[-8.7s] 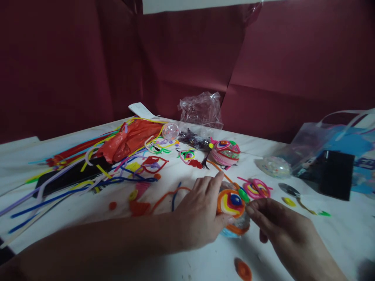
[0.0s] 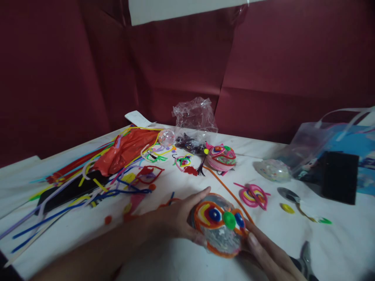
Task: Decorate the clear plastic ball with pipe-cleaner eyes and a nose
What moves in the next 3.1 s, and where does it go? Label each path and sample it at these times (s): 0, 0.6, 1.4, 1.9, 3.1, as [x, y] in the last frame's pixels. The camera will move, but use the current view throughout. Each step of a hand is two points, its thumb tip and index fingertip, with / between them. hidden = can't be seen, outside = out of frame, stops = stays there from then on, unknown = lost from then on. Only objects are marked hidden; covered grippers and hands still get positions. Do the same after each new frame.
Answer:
clear plastic ball with orange pipe-cleaner eyes and green nose: [218, 226] [218, 228] [218, 227] [215, 212] [217, 210]
left hand: [208, 259]/[205, 189] [210, 247]/[207, 191] [208, 224]/[203, 188] [201, 203]/[200, 182] [213, 243]/[202, 182]

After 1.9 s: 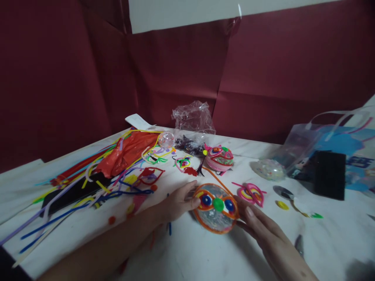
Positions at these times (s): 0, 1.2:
left hand: [202, 200]/[200, 181] [213, 237]/[202, 181]
right hand: [246, 204]/[232, 197] [228, 214]/[224, 197]

